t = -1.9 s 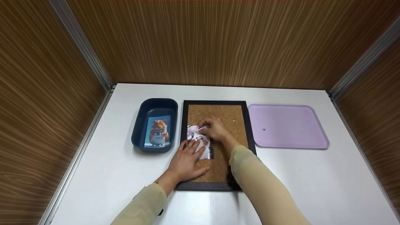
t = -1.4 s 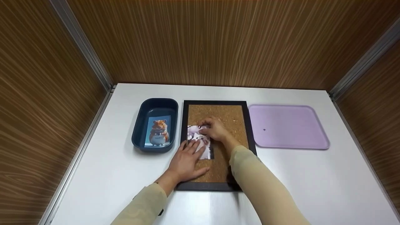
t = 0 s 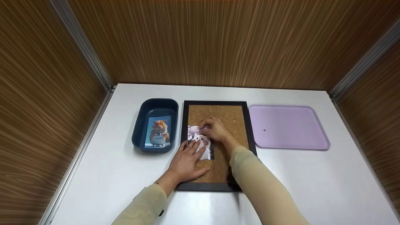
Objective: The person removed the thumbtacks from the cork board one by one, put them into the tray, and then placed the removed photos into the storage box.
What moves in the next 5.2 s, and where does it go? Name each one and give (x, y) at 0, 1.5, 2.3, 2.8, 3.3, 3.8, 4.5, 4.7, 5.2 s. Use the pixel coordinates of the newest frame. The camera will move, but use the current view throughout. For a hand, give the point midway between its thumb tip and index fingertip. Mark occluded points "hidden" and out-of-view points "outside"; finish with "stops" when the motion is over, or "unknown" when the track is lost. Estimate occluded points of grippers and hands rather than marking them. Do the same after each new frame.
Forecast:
small metal thumbtack: hidden hidden (203, 129) (203, 128) (203, 128) (210, 126) (224, 124) (226, 124) (238, 121)
right hand: (204, 128) (206, 127) (206, 126) (206, 126) (207, 124) (214, 123) (228, 122) (232, 121) (243, 120)

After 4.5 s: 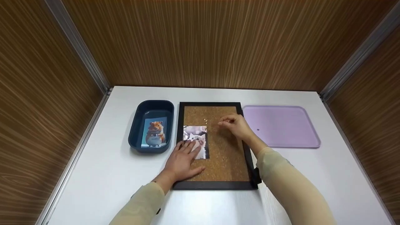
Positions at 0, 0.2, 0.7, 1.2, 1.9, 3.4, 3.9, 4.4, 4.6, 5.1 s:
small metal thumbtack: (218, 124) (221, 124) (232, 121) (240, 122) (253, 122) (264, 130) (264, 132) stops
right hand: (223, 122) (226, 121) (236, 120) (245, 119) (257, 121) (267, 127) (268, 129) stops

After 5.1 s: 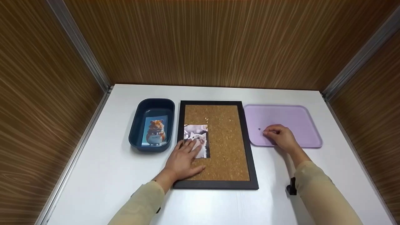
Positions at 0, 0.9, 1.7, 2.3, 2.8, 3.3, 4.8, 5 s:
right hand: (268, 130) (268, 129) (271, 125) (264, 116) (251, 114) (234, 117) (213, 129) (212, 130)

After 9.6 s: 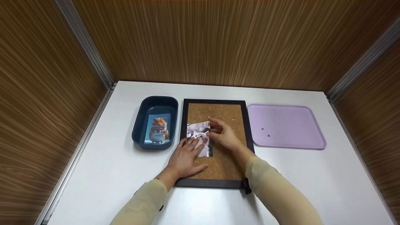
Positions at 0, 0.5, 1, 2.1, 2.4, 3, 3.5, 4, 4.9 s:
white kitten photo: (199, 139) (199, 140) (199, 139) (199, 139) (199, 139) (200, 138) (200, 137) (202, 135) (204, 133)
right hand: (212, 125) (212, 129) (211, 132) (211, 134) (212, 134) (213, 133) (214, 132) (214, 131) (217, 127)

